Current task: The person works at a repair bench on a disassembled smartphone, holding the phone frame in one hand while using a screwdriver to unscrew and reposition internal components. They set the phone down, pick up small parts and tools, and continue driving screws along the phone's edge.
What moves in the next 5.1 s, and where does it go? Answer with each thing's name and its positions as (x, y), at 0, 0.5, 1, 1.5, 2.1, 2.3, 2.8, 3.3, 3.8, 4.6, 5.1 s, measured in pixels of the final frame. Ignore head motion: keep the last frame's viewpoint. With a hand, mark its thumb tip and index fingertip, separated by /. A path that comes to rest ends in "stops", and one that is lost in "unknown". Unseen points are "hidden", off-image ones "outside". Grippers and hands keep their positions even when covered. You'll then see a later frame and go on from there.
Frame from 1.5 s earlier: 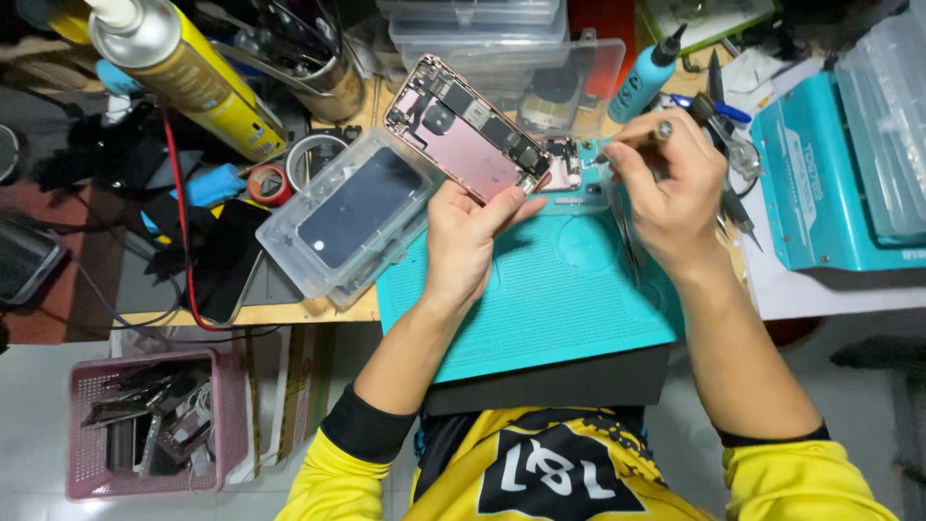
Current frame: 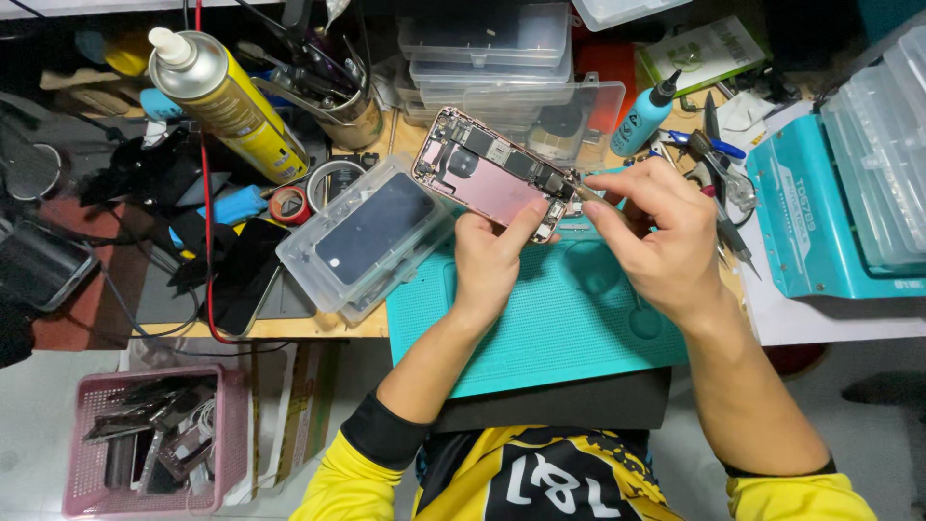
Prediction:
pink phone frame: (493, 174) (490, 176) (510, 189) (508, 174) (510, 176) (508, 178) (493, 178) stops
gold screwdriver: (596, 197) (586, 239) (576, 280) stops
metal tweezers: hidden hidden (623, 238) (596, 229) (585, 224) (583, 224) (576, 238) (570, 236) (569, 227) (568, 227) (576, 225)
small black phone speaker module: (551, 181) (543, 205) (559, 226) (559, 205) (559, 203) (558, 205) (551, 201) (541, 204) stops
left hand: (539, 203)/(547, 196) (526, 213)/(527, 198) (543, 209)/(551, 200) (552, 210)/(557, 182) (550, 214)/(556, 184) (550, 214)/(552, 195) (533, 198)/(541, 196) (518, 191)/(537, 177) stops
right hand: (593, 206)/(595, 184) (564, 258)/(573, 252) (619, 248)/(633, 241) (597, 240)/(595, 213) (581, 232)/(579, 213) (577, 233)/(577, 213) (563, 231)/(565, 212) (559, 233)/(562, 215) (566, 231)/(564, 212) (563, 231)/(566, 215) (567, 231)/(571, 200)

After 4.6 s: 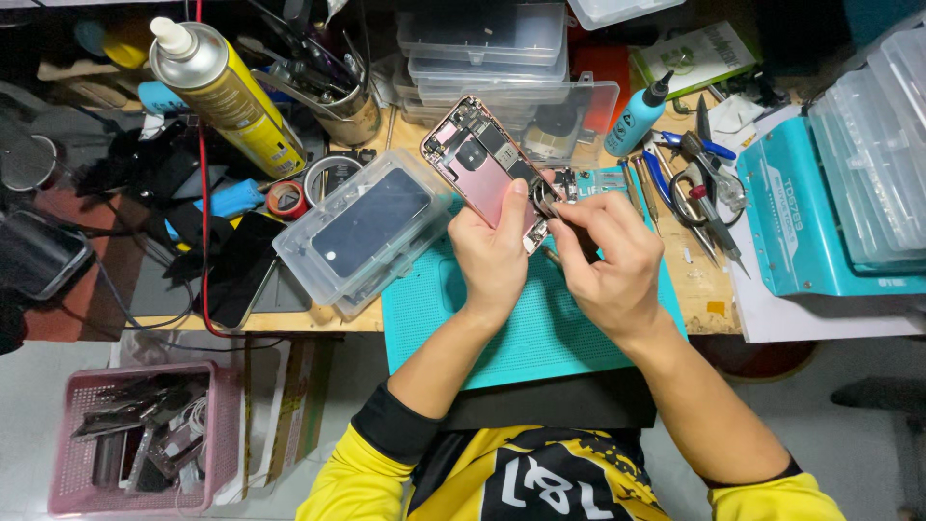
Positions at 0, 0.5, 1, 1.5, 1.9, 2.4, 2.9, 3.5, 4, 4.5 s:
pink phone frame: (486, 171) (482, 171) (486, 176) (488, 175) (489, 171) (487, 179) (490, 174) (441, 178) (456, 183) (540, 184)
metal tweezers: (561, 220) (569, 218) (581, 205) (584, 204) (567, 214) (565, 206) (581, 210) (613, 185) (629, 175) (645, 195)
small black phone speaker module: (543, 197) (538, 201) (540, 210) (541, 209) (549, 187) (544, 183) (553, 183) (577, 176) (588, 182) (588, 182)
left hand: (517, 182)/(535, 173) (513, 183)/(531, 168) (510, 194)/(528, 187) (511, 186)/(535, 176) (520, 184)/(538, 199) (518, 193)/(533, 193) (519, 189)/(534, 198) (472, 193)/(479, 187) (482, 197)/(493, 195) (557, 200)/(550, 178)
right hand: (557, 224)/(560, 208) (561, 224)/(565, 194) (580, 208)/(569, 204) (585, 211)/(576, 201) (560, 220)/(567, 200) (564, 213)/(570, 197) (583, 218)/(589, 205) (602, 182)/(604, 183) (625, 180)/(630, 176) (614, 200)/(617, 189)

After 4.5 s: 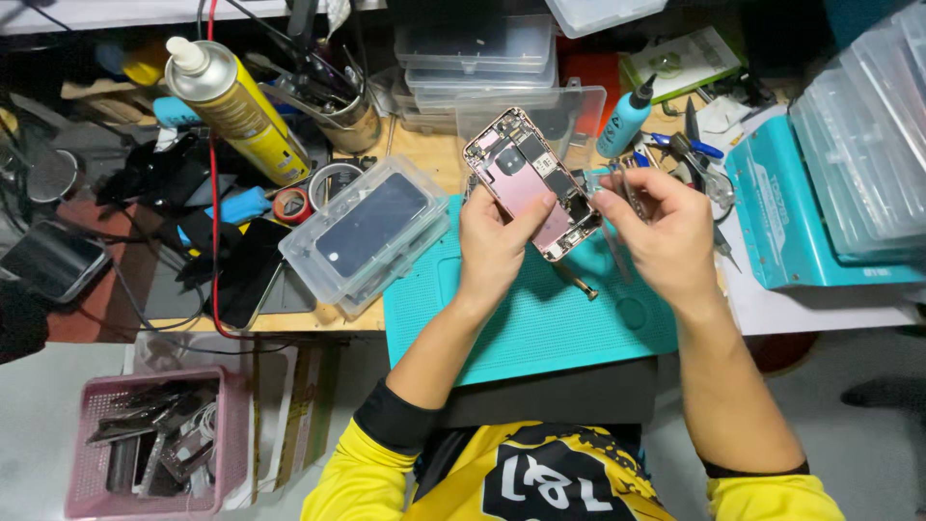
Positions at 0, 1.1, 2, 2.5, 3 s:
pink phone frame: (531, 182) (544, 203) (581, 236) (558, 239) (573, 213)
metal tweezers: (631, 191) (631, 203) (668, 196) (629, 201) (647, 193)
left hand: (547, 197)/(540, 177) (556, 205)/(551, 191) (574, 218)/(584, 195) (537, 204)/(537, 190) (557, 236)/(561, 212)
right hand: (602, 196)/(605, 186) (606, 199)/(613, 172) (621, 210)/(627, 195) (599, 220)/(598, 206) (613, 209)/(607, 200)

